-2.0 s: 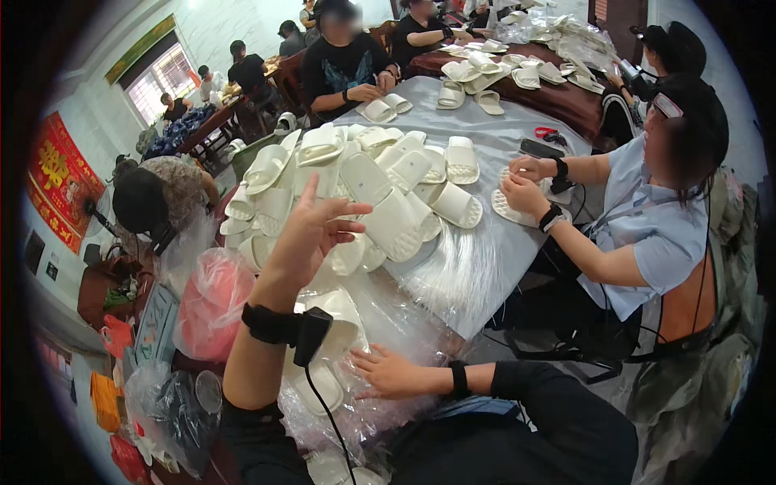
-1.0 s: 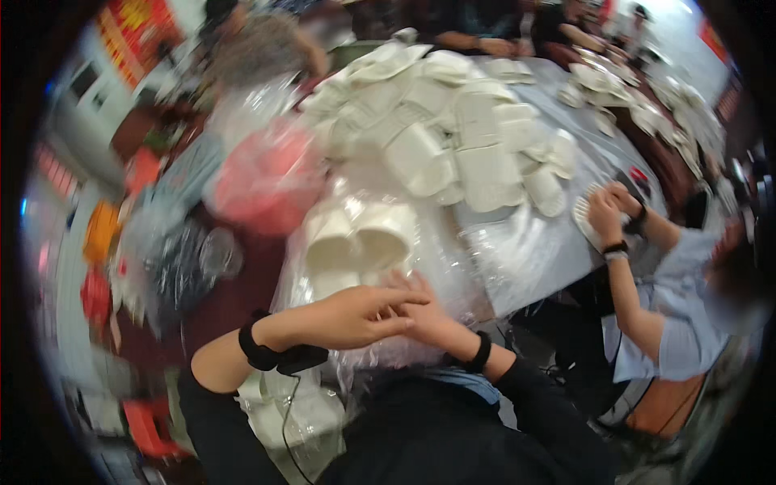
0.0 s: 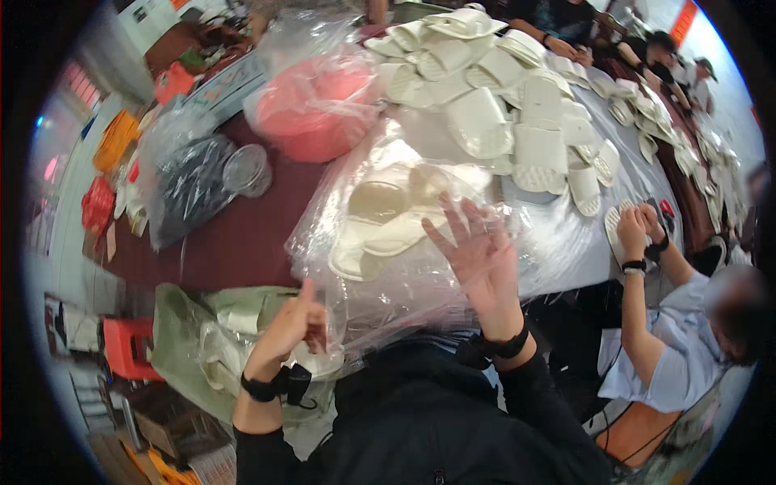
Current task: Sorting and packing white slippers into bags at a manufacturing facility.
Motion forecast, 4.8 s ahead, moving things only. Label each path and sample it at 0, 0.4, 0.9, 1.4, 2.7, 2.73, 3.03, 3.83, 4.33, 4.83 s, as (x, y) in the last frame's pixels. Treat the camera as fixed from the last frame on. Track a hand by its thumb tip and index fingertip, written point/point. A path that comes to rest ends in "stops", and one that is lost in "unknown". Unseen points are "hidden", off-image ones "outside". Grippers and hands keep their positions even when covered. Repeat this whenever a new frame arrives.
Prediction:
bagged pair of white slippers: (406, 216) (347, 232) (186, 302) (237, 350) hidden hidden hidden hidden hidden hidden
left hand: (312, 288)/(336, 336) (332, 303)/(383, 296) (161, 367)/(157, 349) (186, 357)/(184, 365) (199, 275)/(166, 244) (206, 272)/(171, 240) (252, 265)/(219, 224) (315, 283)/(323, 256) (340, 302)/(347, 275) (406, 394)/(430, 341)
right hand: (491, 218)/(477, 211) (456, 281)/(429, 294) (379, 309)/(355, 291) (385, 302)/(365, 282) (608, 147)/(622, 120) (609, 142)/(619, 117) (599, 129)/(600, 109) (592, 136)/(594, 113) (591, 289)/(557, 228) (579, 234)/(553, 184)

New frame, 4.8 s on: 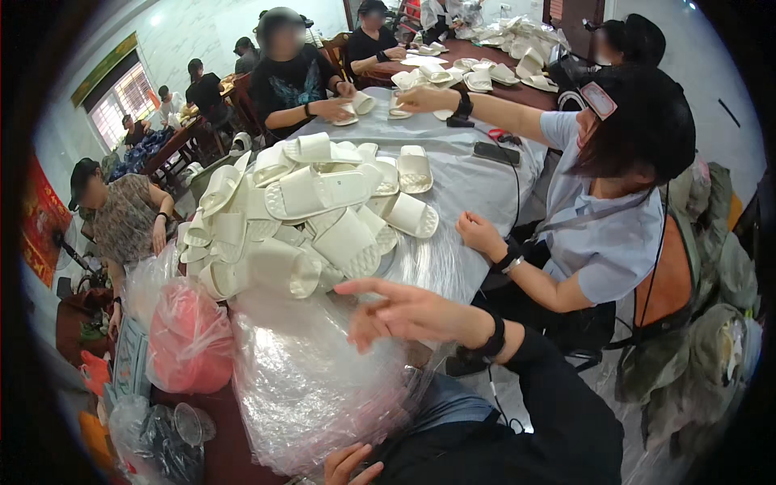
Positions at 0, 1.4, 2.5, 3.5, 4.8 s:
white slipper: (321, 192) (315, 204) (372, 267) (377, 267) (389, 260)
left hand: outside/(373, 460) (351, 414)/(330, 398) outside outside outside
right hand: (380, 318)/(337, 292) (325, 205)/(333, 202) (390, 245)/(388, 240) (387, 257)/(389, 254) (398, 233)/(398, 237)

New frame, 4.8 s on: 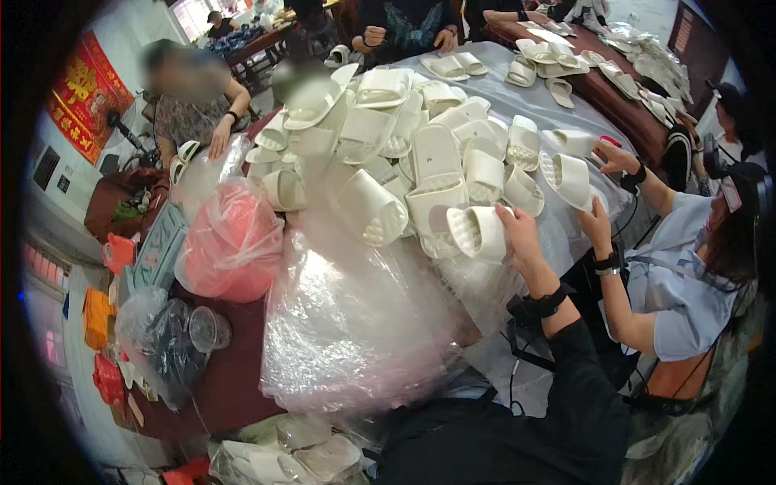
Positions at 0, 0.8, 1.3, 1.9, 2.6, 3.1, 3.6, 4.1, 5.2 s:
white slipper: (483, 233) (484, 227) (490, 218) (482, 195) (440, 331) (408, 334) (371, 338) (392, 392) (384, 456)
white slipper: hidden hidden hidden (503, 139) (394, 266) (371, 292) (388, 291) (364, 336) (361, 406)
left hand: outside (278, 415)/(286, 418) (298, 432)/(305, 433) (365, 458)/(370, 457) (352, 468)/(359, 470) (324, 384)/(302, 364) (341, 382)/(326, 357) (339, 385)/(325, 360) (312, 342)/(323, 325)
right hand: (497, 207)/(494, 210) (491, 199)/(478, 197) (498, 193)/(484, 194) (500, 160)/(483, 161) (423, 286)/(428, 293) (399, 320)/(395, 297) (360, 317)/(369, 290) (389, 350)/(377, 349) (380, 433)/(362, 419)

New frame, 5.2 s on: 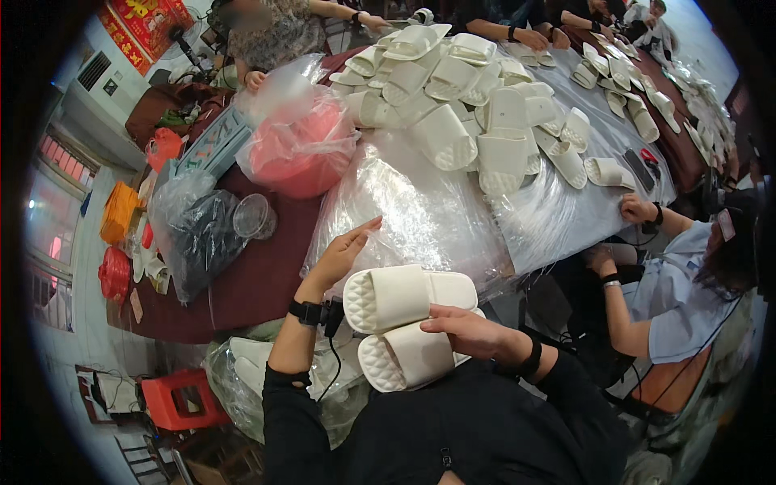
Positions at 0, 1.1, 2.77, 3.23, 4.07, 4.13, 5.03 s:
white slipper: (415, 355) (442, 332) (412, 225) (378, 245) (369, 228) (365, 227) (375, 248)
white slipper: (407, 297) (444, 281) (459, 199) (417, 215) (414, 218) (413, 216) (416, 206)
clear plastic bag: (406, 218) (410, 208) (444, 211) (411, 227) (368, 229) (365, 229) (400, 244)
left hand: (369, 236)/(381, 225) (406, 245)/(417, 220) (458, 328)/(464, 284) (412, 288)/(420, 280) (407, 293)/(422, 271) (400, 282)/(414, 267) (380, 296)/(380, 280)
right hand: (422, 325)/(402, 314) (446, 295)/(434, 295) (456, 214)/(425, 204) (391, 263)/(380, 246) (420, 307)/(410, 269) (429, 314)/(413, 283) (372, 225)/(359, 200)

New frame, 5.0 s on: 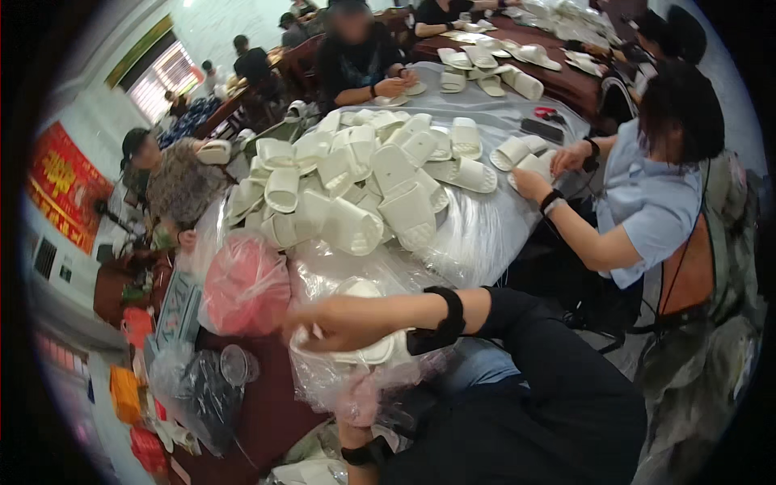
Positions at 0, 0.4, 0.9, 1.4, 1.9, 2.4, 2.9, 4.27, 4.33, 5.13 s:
white slipper: (346, 349) (339, 345) (355, 337) (325, 340) (212, 423) outside outside outside outside outside
white slipper: (361, 297) (371, 332) (379, 313) (365, 325) (218, 402) outside outside (331, 473) (336, 478) (331, 473)
clear plastic bag: (352, 346) (353, 349) (364, 334) (344, 342) (237, 430) outside outside outside outside (324, 480)
green woven sack: (315, 461) (315, 461) (315, 461) (315, 461) (315, 461) (315, 461) (315, 461) (315, 461) (315, 461) (322, 476)
left hand: (370, 386)/(364, 372) (358, 388)/(364, 376) (377, 396)/(375, 378) (367, 398)/(364, 383) (259, 448)/(234, 440) outside (363, 484)/(361, 471) (398, 477)/(393, 474) (402, 484)/(398, 483) outside
right hand: (314, 349)/(295, 334) (297, 287)/(274, 234) (392, 173)/(424, 146) (384, 319)/(377, 289) (382, 348)/(365, 312) (382, 414)/(353, 409) (415, 449)/(394, 448) (420, 457)/(414, 455) (422, 463)/(416, 460) (414, 460)/(411, 458)

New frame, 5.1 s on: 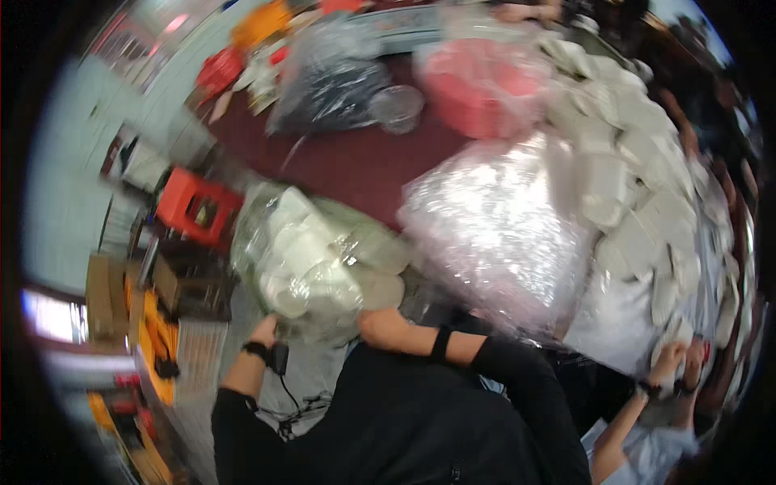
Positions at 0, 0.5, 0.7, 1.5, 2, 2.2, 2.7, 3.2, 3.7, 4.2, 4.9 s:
green woven sack: (318, 261) (310, 273) (323, 269) (357, 248) (314, 239) (276, 239) (280, 257) (289, 259) (287, 268) (285, 261) (260, 253)
left hand: (284, 328)/(287, 320) (252, 309)/(246, 302) (246, 288)/(242, 275) (264, 257)/(246, 248) (242, 265)/(227, 258) (235, 265)/(220, 262) (282, 274)/(270, 262) (285, 277)/(274, 266) (287, 296)/(274, 281) (269, 302)/(228, 295) (185, 274)/(188, 271)
right hand: (367, 332)/(368, 328) (346, 324)/(345, 316) (350, 317)/(348, 308) (394, 316)/(394, 309) (404, 311)/(401, 307) (407, 310)/(406, 308) (402, 319)/(399, 311) (418, 312)/(419, 300) (394, 300)/(383, 290) (380, 291)/(373, 279) (369, 289)/(369, 272)

